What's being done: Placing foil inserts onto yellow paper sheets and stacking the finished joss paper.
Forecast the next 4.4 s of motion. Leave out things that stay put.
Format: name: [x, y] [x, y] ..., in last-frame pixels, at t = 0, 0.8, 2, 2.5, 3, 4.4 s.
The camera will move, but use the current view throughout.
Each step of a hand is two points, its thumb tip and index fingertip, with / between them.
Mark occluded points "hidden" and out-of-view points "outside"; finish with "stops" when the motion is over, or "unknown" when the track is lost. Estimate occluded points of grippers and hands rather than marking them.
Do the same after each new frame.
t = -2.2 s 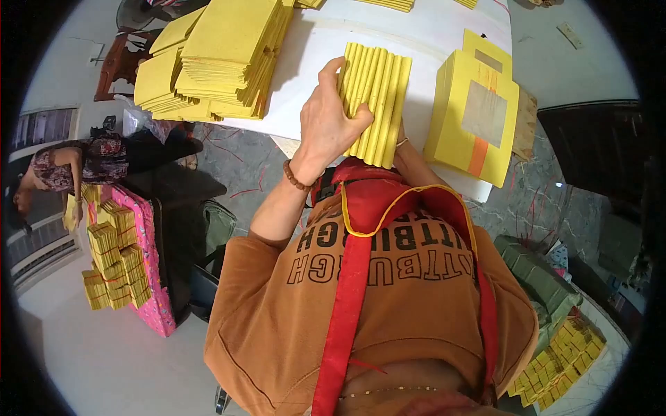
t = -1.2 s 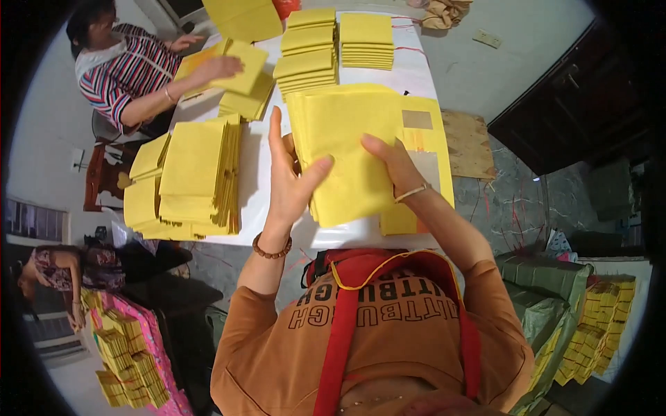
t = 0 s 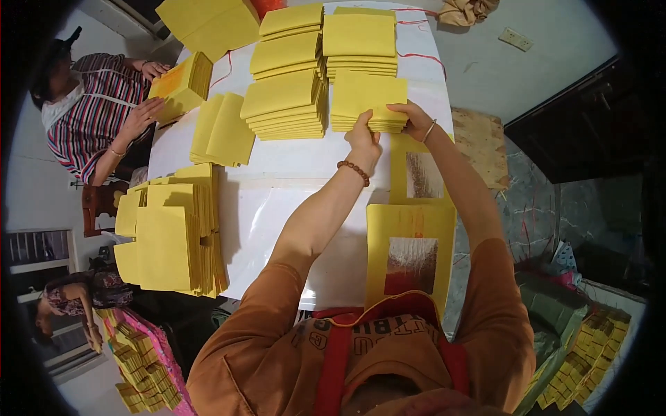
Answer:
left hand: [364, 111]/[366, 113] [384, 122]/[375, 125] [360, 158]/[353, 135] [358, 235]/[376, 222] [359, 231]/[366, 213] [384, 299]/[384, 293]
right hand: [388, 103]/[380, 100] [382, 96]/[379, 97] [467, 219]/[453, 207] [455, 242]/[436, 225] [455, 242]/[446, 221] [453, 283]/[430, 271]

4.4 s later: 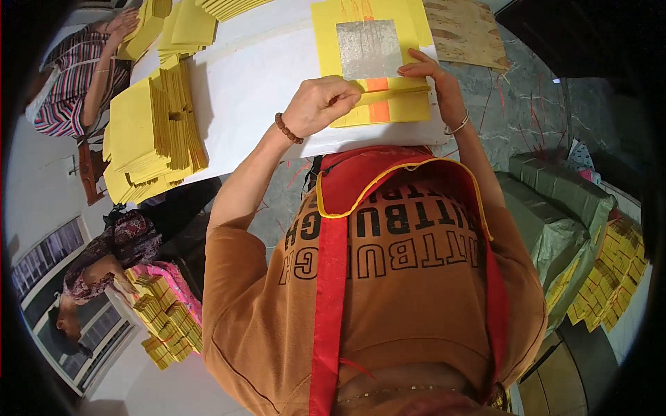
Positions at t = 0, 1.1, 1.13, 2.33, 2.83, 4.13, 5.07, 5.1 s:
yellow foil joss paper packet 1: [370, 54] [370, 58] [372, 58] [371, 48] [362, 40] [275, 70] [268, 68] [268, 68]
left hand: [353, 99]/[354, 96] [331, 94]/[340, 84] [330, 86]/[334, 80] [374, 82]/[374, 45] [380, 101]/[382, 63] [294, 84]/[284, 66] [364, 112]/[363, 103] [362, 109]/[362, 102]
right hand: [433, 73]/[405, 72] [413, 100]/[407, 88] [411, 96]/[406, 82] [404, 57]/[409, 39] [379, 99]/[383, 61] [409, 85]/[405, 60] [414, 72]/[395, 73] [415, 70]/[395, 73]

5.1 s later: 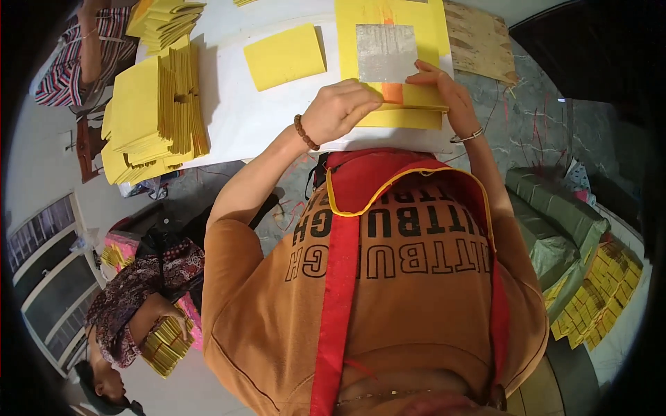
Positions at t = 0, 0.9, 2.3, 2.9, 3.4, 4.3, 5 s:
yellow foil joss paper packet 2: [389, 57] [386, 54] [382, 51] [384, 51] [383, 51] [285, 57] [280, 52]
left hand: [378, 112]/[378, 105] [337, 85]/[356, 71] [371, 86]/[377, 60] [386, 84]/[387, 56] [392, 87]/[398, 53] [286, 72]/[300, 49] [315, 66]/[317, 43]
right hand: [434, 79]/[413, 79] [427, 96]/[418, 83] [411, 66]/[419, 42] [389, 115]/[392, 71] [409, 94]/[425, 59] [427, 89]/[415, 73] [420, 98]/[414, 86]

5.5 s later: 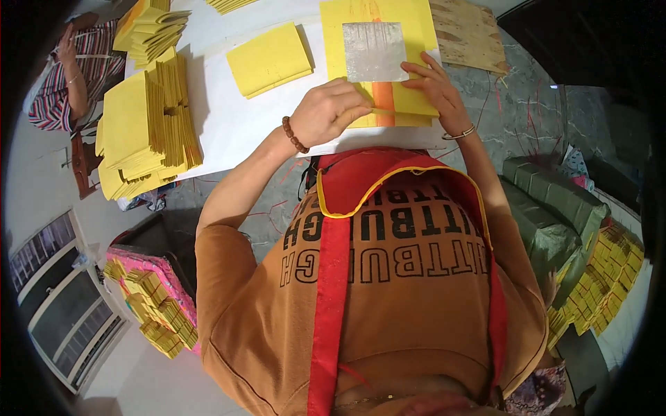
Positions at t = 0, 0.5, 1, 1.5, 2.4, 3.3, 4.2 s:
yellow foil joss paper packet 3: [376, 56] [375, 54] [374, 54] [376, 54] [381, 71] [380, 70] [375, 64]
left hand: [368, 115]/[366, 107] [365, 104]/[360, 105] [361, 99]/[360, 104] [363, 112]/[367, 97] [342, 90]/[336, 84] [386, 129]/[394, 87] [363, 90]/[388, 63]
right hand: [424, 85]/[404, 83] [426, 80]/[403, 82] [451, 88]/[406, 75] [419, 99]/[406, 82] [415, 90]/[419, 64] [413, 86]/[421, 59] [437, 93]/[434, 71]

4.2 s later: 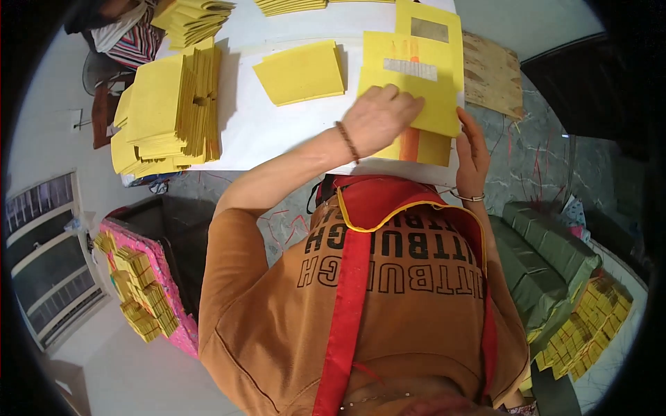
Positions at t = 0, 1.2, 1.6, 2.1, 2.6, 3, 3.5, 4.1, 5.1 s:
yellow foil joss paper packet 3: [408, 99] [308, 72] [300, 69] stops
left hand: [391, 121]/[418, 100] [311, 98]/[323, 67] [387, 156]/[399, 126] [387, 145]/[388, 139] [382, 125]/[381, 122] [350, 110]/[385, 102] [368, 107]/[361, 107] [370, 93]/[362, 63] [399, 146]/[410, 110]
right hand: [457, 135]/[458, 114] [430, 136]/[430, 125] [427, 134]/[427, 124] [441, 127]/[429, 124] [437, 137]/[430, 124] [439, 127]/[440, 112] [431, 128]/[437, 108] [431, 110]/[447, 86] [410, 148]/[418, 120]

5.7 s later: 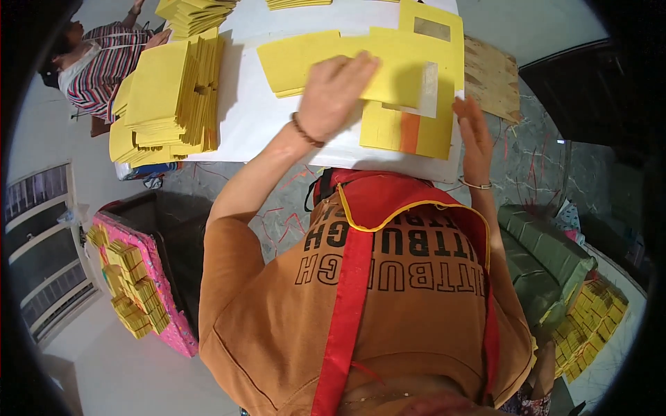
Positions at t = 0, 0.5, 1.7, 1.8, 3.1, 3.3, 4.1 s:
yellow foil joss paper packet 4: [377, 75] [310, 66] [309, 61] stops
left hand: [355, 85]/[376, 60] [309, 84]/[321, 64] [389, 148]/[395, 128] [389, 147]/[394, 130] [375, 119]/[387, 102] [356, 108]/[385, 100] [367, 92]/[363, 97]
right hand: [464, 120]/[464, 100] [437, 131]/[436, 117] [436, 127]/[432, 114] [437, 126]/[432, 114] [433, 129]/[434, 117] [439, 129]/[440, 112] [431, 108]/[443, 87]

